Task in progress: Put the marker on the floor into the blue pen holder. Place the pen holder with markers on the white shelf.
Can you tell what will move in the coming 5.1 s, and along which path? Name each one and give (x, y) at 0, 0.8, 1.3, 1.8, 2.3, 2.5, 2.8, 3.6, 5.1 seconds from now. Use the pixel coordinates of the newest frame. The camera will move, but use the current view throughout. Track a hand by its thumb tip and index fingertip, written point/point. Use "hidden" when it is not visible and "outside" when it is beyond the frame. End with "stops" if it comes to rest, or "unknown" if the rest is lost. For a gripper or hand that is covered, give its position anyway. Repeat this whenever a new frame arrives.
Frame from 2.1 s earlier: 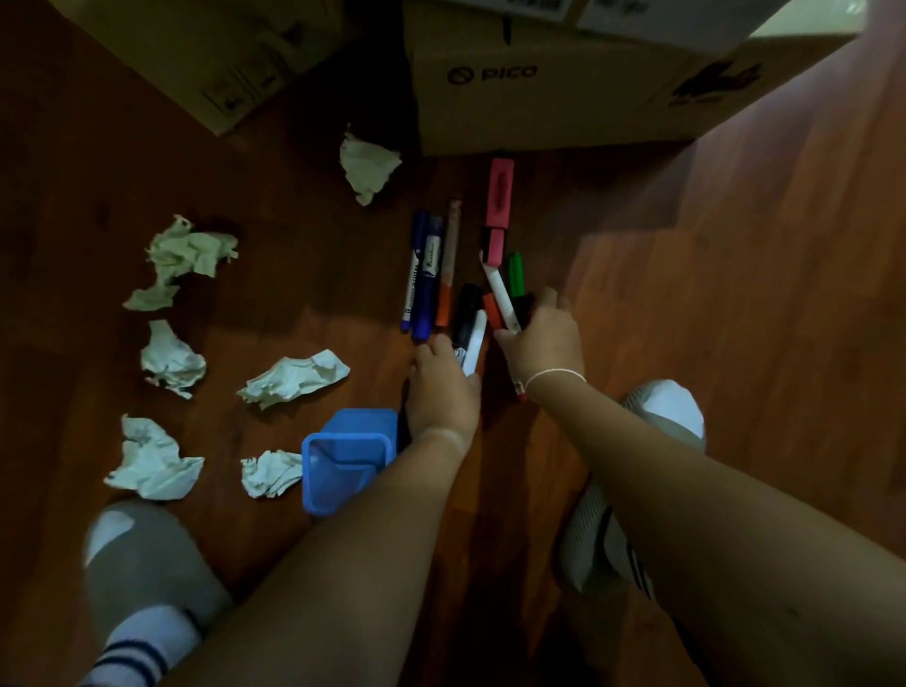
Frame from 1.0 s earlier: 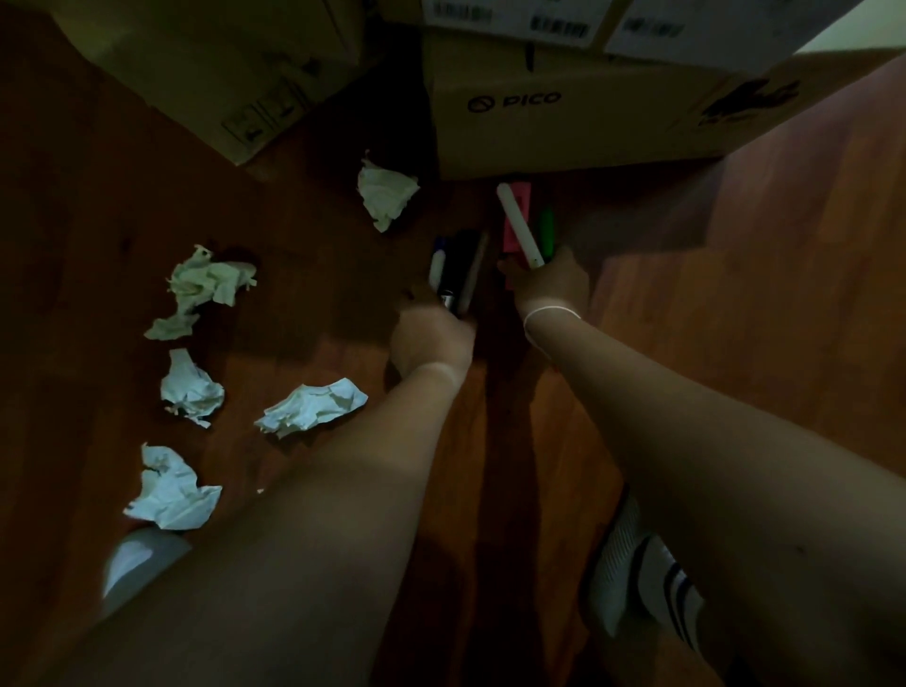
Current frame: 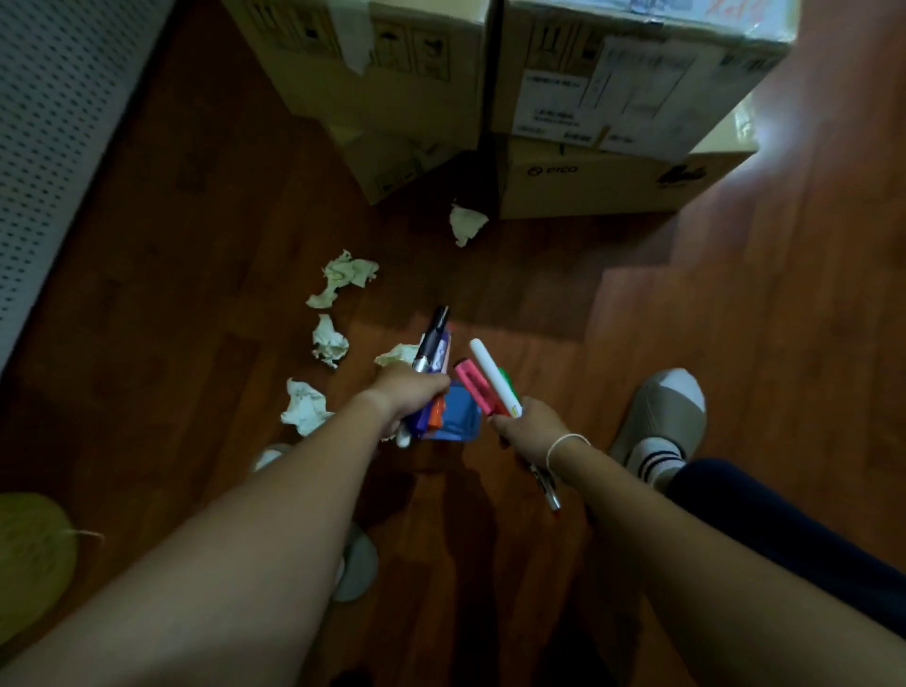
bunch of blue, black and orange markers: (428, 375) (434, 440) (436, 440) (430, 449) (428, 435) (427, 434) (439, 419) (440, 426) hidden
bunch of pink, white and green markers: (494, 388) (476, 423) (473, 424) (466, 418) (466, 415) (465, 414) (466, 421) (465, 423) hidden
left hand: (446, 390)/(443, 389) (457, 452)/(451, 457) (462, 453)/(450, 452) (458, 451)/(449, 454) (456, 440)/(447, 453) (464, 426)/(451, 447) (453, 416)/(452, 451) (416, 393)/(424, 420) unknown
right hand: (489, 416)/(501, 413) (465, 451)/(477, 442) (468, 455)/(480, 443) (459, 436)/(474, 432) (466, 426)/(468, 416) (464, 436)/(471, 410) (470, 432)/(474, 407) (494, 405)/(492, 401) unknown

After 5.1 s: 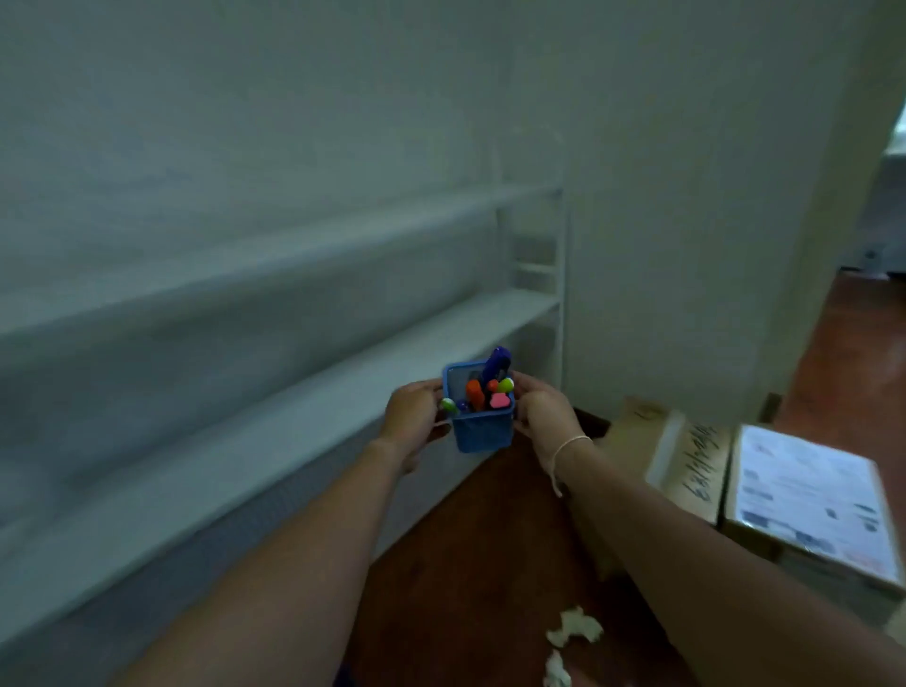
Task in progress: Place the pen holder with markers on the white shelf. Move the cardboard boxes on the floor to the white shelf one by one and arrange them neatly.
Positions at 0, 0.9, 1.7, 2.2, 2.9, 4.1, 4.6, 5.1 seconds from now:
bunch of blue, black and orange markers: (483, 382) outside outside outside outside stops
bunch of pink, white and green markers: (500, 397) (8, 497) outside outside outside stops
blue pen holder: (480, 412) outside outside outside outside stops
left hand: (438, 394)/(461, 385) outside outside outside (7, 494)/(6, 482) (617, 484)/(597, 476) (626, 420)/(608, 417) (629, 445)/(614, 439)
right hand: (512, 410)/(497, 378) (53, 526)/(35, 476) outside outside (147, 461)/(162, 425) (704, 522)/(711, 510) (724, 477)/(734, 472) (705, 496)/(719, 502)

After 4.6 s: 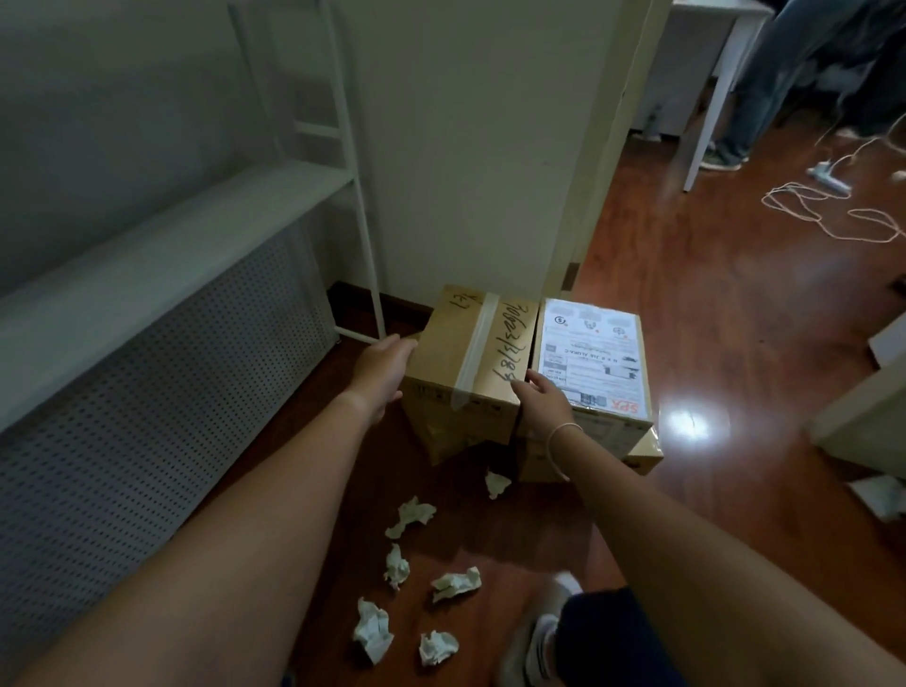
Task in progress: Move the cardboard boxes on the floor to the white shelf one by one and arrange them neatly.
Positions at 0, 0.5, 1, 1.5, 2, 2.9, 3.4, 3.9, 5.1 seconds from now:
cardboard box with white tape and handwriting: (471, 354) (471, 354) (474, 351) (459, 363) (445, 377) (409, 187) outside hidden hidden
left hand: (411, 337)/(397, 331) (436, 346)/(423, 340) (431, 356)/(409, 347) (420, 352)/(395, 362) (415, 374)/(393, 383) (342, 191)/(304, 164) unknown
right hand: (515, 378)/(526, 367) (507, 384)/(520, 384) (501, 387)/(517, 392) (495, 385)/(505, 391) (486, 392)/(493, 393) (551, 198)/(538, 198) outside unknown

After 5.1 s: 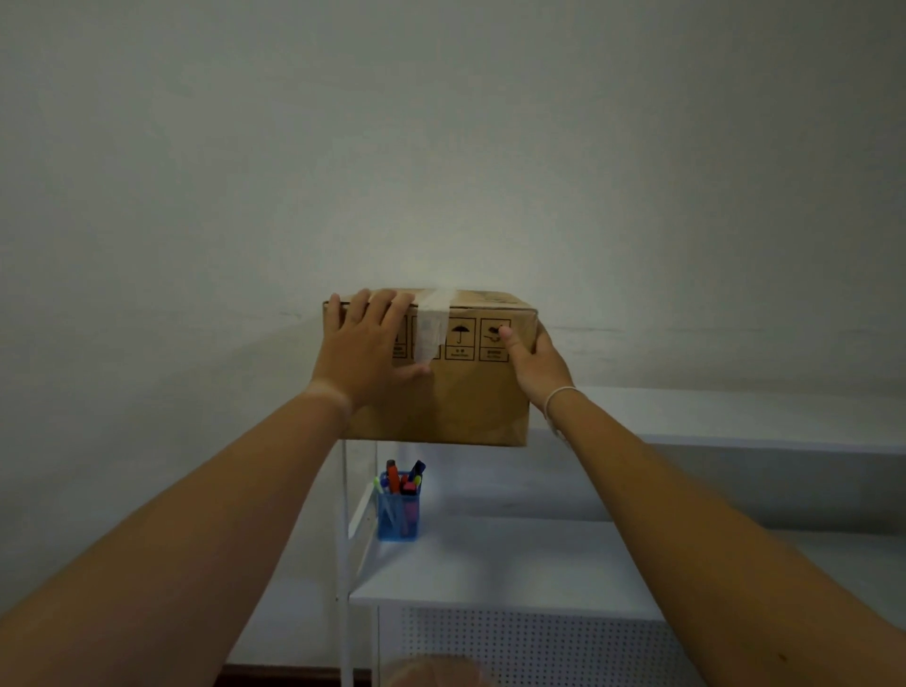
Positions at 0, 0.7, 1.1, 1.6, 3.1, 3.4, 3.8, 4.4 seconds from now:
left hand: (430, 364)/(405, 292) (490, 355)/(466, 286) outside/(848, 376) unknown
right hand: (504, 319)/(522, 313) (579, 353)/(595, 349) outside unknown

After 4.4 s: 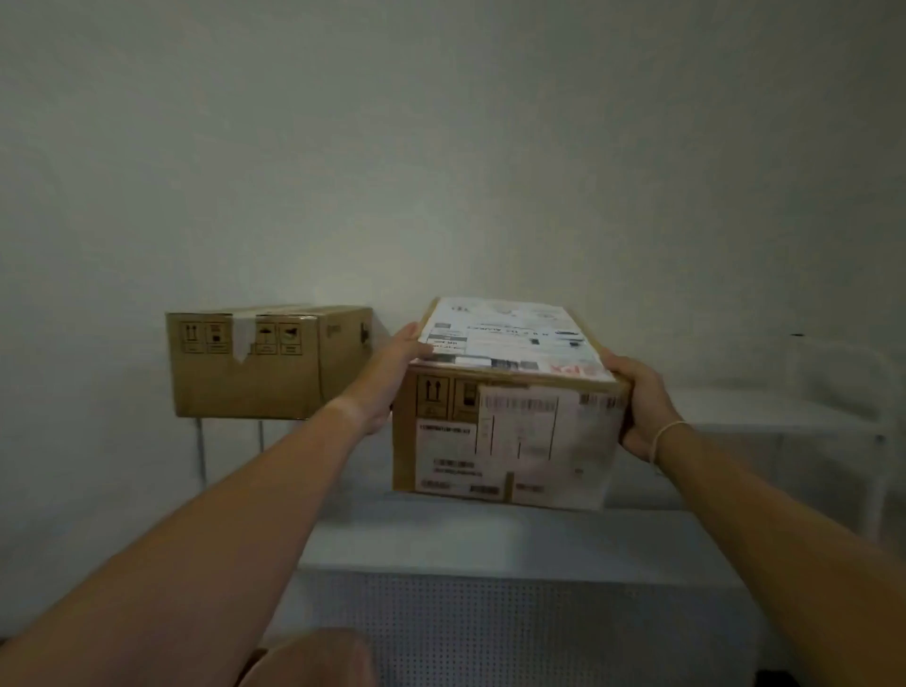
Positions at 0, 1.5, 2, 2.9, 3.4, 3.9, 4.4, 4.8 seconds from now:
cardboard box with large SPX shipping label: (510, 404) (391, 362) stops
left hand: (431, 345)/(437, 328) (366, 350)/(347, 317) (440, 332)/(431, 305) outside outside outside outside outside
right hand: (602, 353)/(574, 357) (469, 305)/(466, 324) (537, 313)/(555, 325) outside unknown

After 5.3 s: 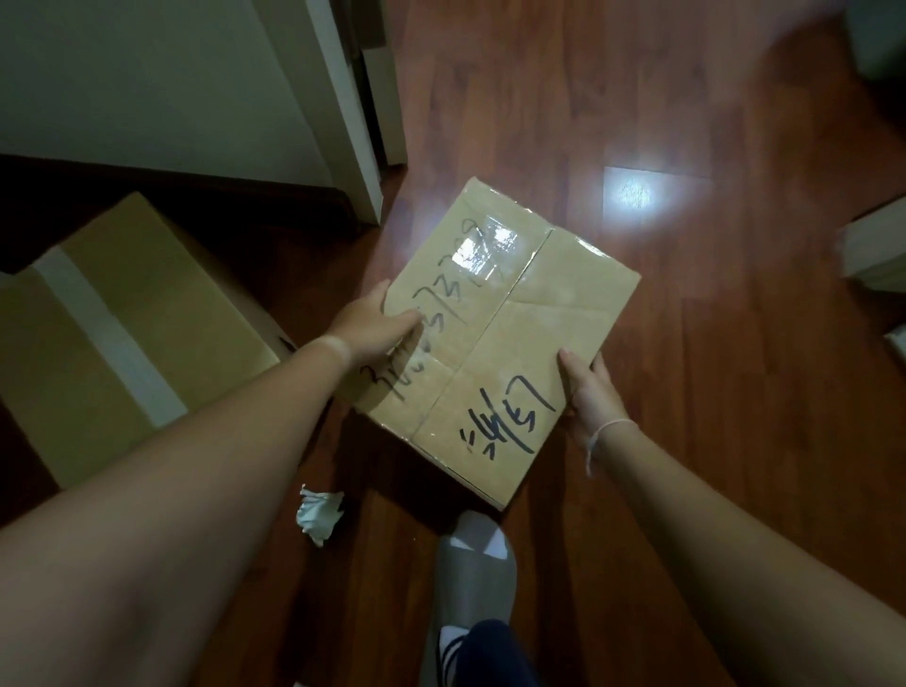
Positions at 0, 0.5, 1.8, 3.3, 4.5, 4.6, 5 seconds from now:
PICO cardboard box with clear tape and handwriting: (488, 340) (492, 287) hidden hidden hidden hidden hidden
left hand: (421, 308)/(399, 281) (391, 233)/(354, 206) unknown
right hand: (555, 355)/(575, 341) (590, 290)/(623, 265) unknown

